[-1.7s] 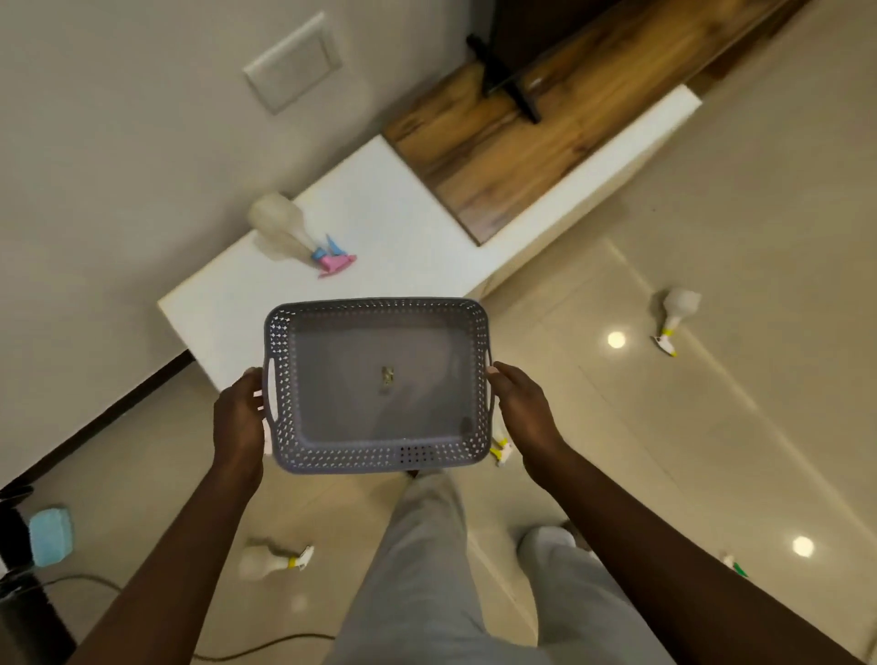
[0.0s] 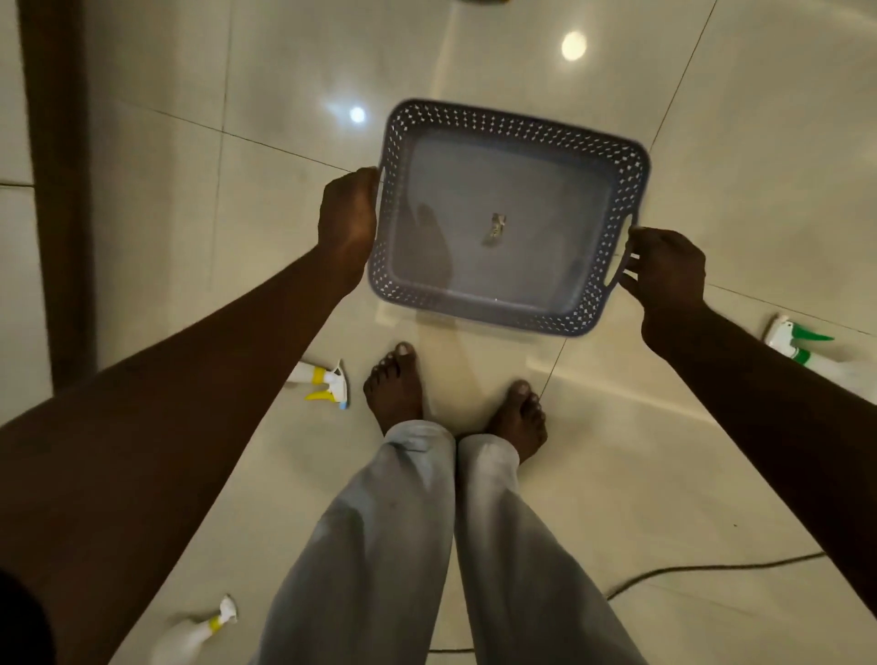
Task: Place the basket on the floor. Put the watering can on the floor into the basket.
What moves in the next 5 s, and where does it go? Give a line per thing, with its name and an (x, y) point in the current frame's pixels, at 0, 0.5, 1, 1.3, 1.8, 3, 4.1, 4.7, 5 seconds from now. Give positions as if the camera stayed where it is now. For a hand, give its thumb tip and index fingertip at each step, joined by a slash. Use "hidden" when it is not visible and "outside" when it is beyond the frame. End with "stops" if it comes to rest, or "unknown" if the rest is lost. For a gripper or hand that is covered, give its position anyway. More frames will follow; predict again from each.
spray bottle with yellow trigger and blue nozzle: (304, 373) (304, 373) (304, 373) (273, 356) (349, 291) (439, 159) stops
spray bottle with green trigger: (829, 365) (829, 365) (829, 365) (829, 365) (829, 365) (829, 365) (829, 365) (853, 383) outside
left hand: (373, 186)/(390, 208) (413, 368)/(406, 365) (201, 372)/(178, 390) (214, 345)/(235, 348) (295, 231)/(331, 263) (447, 384)/(435, 384) (826, 410)/(840, 423) (824, 346)/(792, 343) (830, 345)/(824, 343)
right hand: (633, 235)/(628, 233) (621, 242)/(639, 232) (302, 359)/(303, 333) (278, 373)/(294, 349) (325, 297)/(368, 244) (462, 142)/(446, 187) outside (865, 376)/outside outside

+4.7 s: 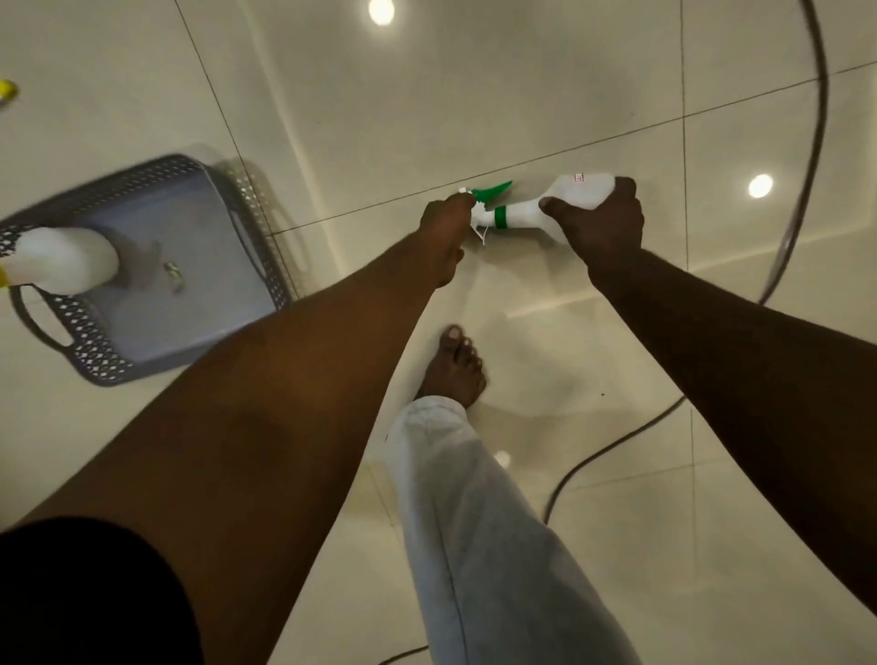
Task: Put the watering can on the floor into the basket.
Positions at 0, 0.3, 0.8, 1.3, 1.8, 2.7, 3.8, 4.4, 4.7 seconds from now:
spray bottle with green trigger: (555, 210) (546, 200) (295, 289) (77, 360) (74, 349) (88, 336) stops
spray bottle with yellow collar and yellow nozzle: (7, 91) (7, 91) (7, 91) (7, 91) (7, 91) (7, 91) outside outside outside
left hand: (473, 201)/(469, 211) (452, 203)/(458, 201) (178, 343)/(178, 323) outside (3, 395)/outside outside outside outside outside
right hand: (541, 201)/(600, 190) (542, 187)/(595, 178) (279, 284)/(349, 246) (73, 348)/(132, 303) (72, 332)/(116, 308) outside outside outside outside

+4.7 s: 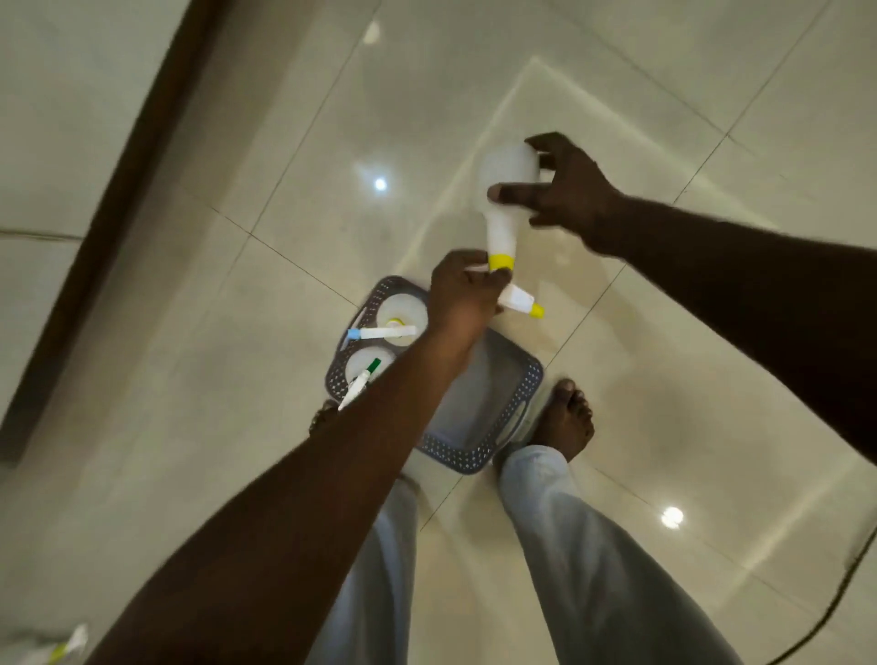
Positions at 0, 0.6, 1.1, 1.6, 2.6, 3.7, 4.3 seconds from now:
spray bottle with yellow collar and yellow nozzle: (506, 203) (450, 384) (446, 359) (450, 349) (444, 365) stops
left hand: (504, 276)/(487, 267) (454, 412)/(453, 412) (448, 369)/(445, 375) (455, 351)/(456, 363) (152, 472)/(179, 463) outside outside
right hand: (490, 191)/(527, 148) (434, 362)/(465, 362) (438, 338)/(461, 350) (452, 332)/(455, 345) (358, 446)/(367, 423) outside outside

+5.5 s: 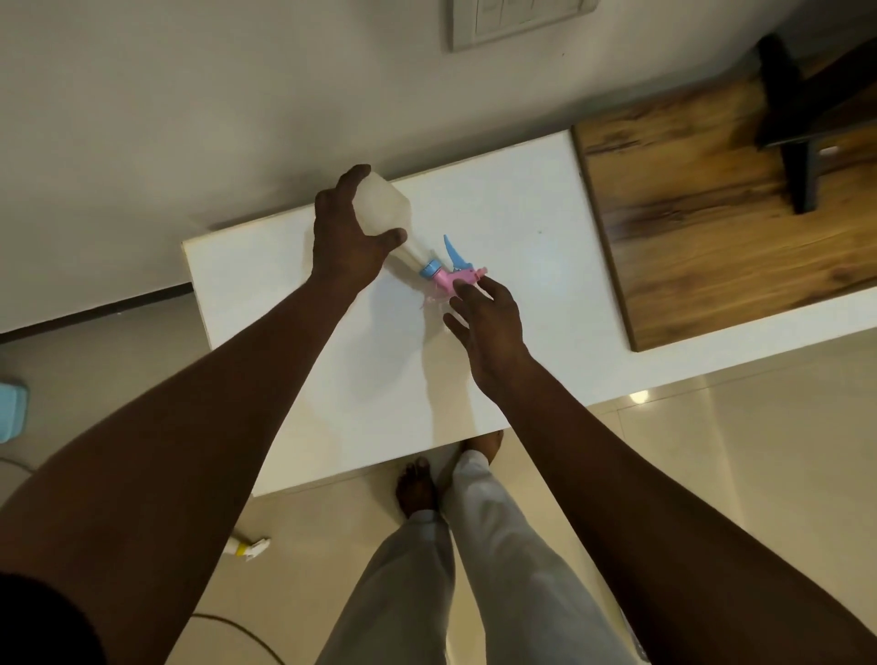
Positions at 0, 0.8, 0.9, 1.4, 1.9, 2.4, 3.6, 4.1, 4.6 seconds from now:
spray bottle with pink head and blue trigger: (396, 228) (642, 520) (695, 582) outside outside (666, 619) (652, 609) stops
left hand: (408, 234)/(363, 172) (639, 511)/(587, 410) (694, 585)/(639, 470) outside outside (660, 615)/(648, 606) outside outside outside
right hand: (456, 285)/(471, 278) (755, 597)/(717, 556) outside/(750, 617) outside outside (678, 637)/(675, 626) outside outside outside

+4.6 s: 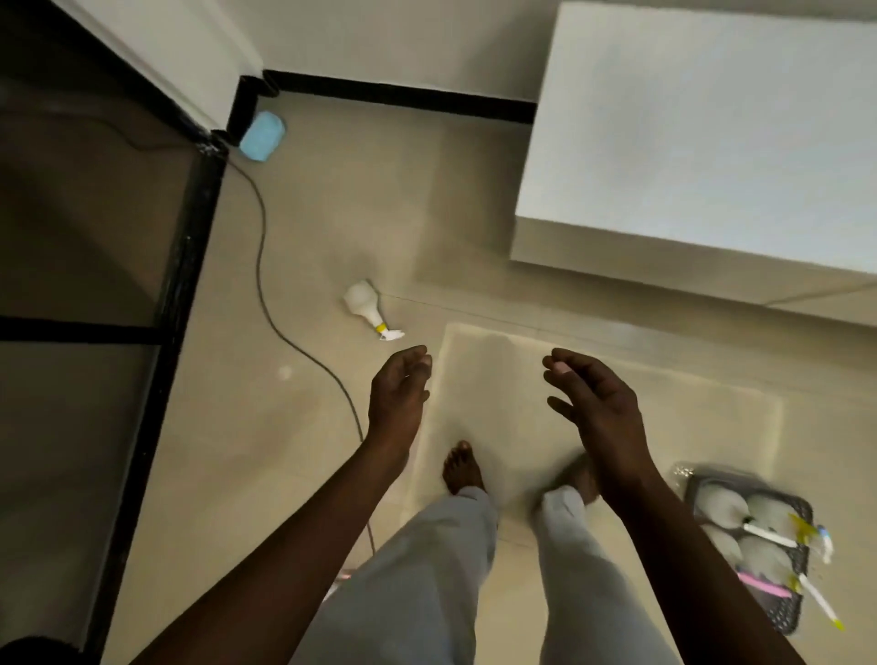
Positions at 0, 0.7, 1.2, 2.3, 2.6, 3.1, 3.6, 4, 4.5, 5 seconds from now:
spray bottle with yellow collar and white head: (367, 306) (367, 306) (367, 306) (368, 279) (386, 286) (519, 397) (688, 629) outside outside (771, 632)
left hand: (426, 364)/(428, 353) (325, 289)/(322, 284) (361, 289)/(343, 287) (368, 252)/(360, 254) (389, 251)/(391, 266) (557, 365)/(543, 373) (803, 661)/(726, 605) outside outside (779, 637)/(765, 629)
right hand: (561, 369)/(553, 355) (393, 258)/(392, 258) (391, 300)/(394, 299) (374, 280)/(377, 281) (389, 300)/(393, 300) (530, 397)/(551, 394) outside/(742, 637) outside outside (799, 650)/(779, 637)

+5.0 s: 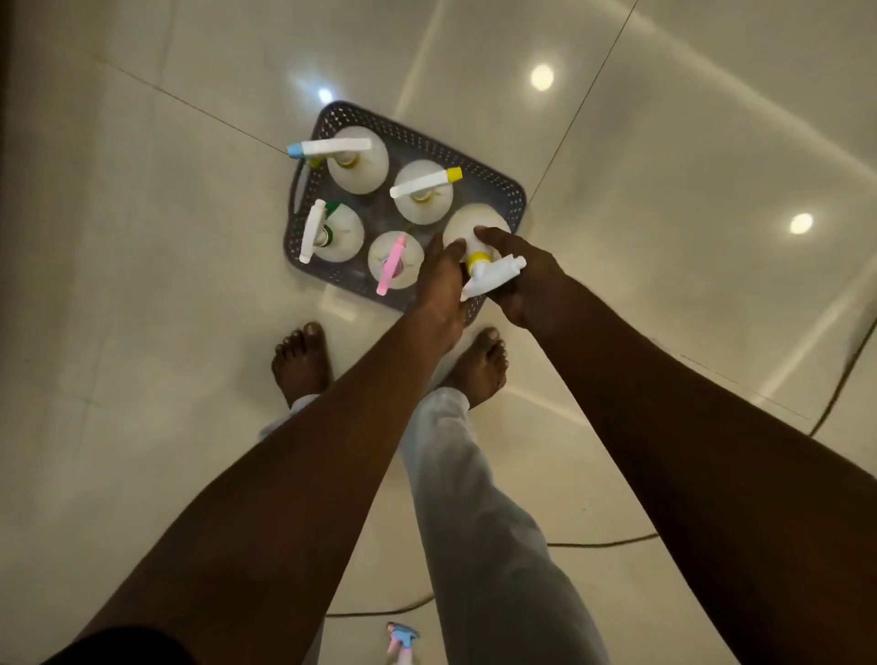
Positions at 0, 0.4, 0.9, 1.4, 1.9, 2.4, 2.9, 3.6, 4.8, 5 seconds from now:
spray bottle with yellow collar and white head: (478, 241) (478, 229) (478, 216) (483, 226) (483, 226) (483, 226) (483, 226) (483, 226) hidden hidden
spray bottle with blue head and pink trigger: (403, 650) (403, 650) (403, 650) (403, 650) (403, 650) (403, 650) (403, 650) (403, 650) outside outside
left hand: (465, 252)/(470, 252) (471, 232)/(484, 237) (470, 221)/(475, 225) (470, 270)/(486, 278) outside outside outside outside outside outside
right hand: (473, 240)/(471, 246) (483, 229)/(480, 228) (485, 215)/(487, 217) (525, 288)/(514, 280) outside outside outside outside outside outside

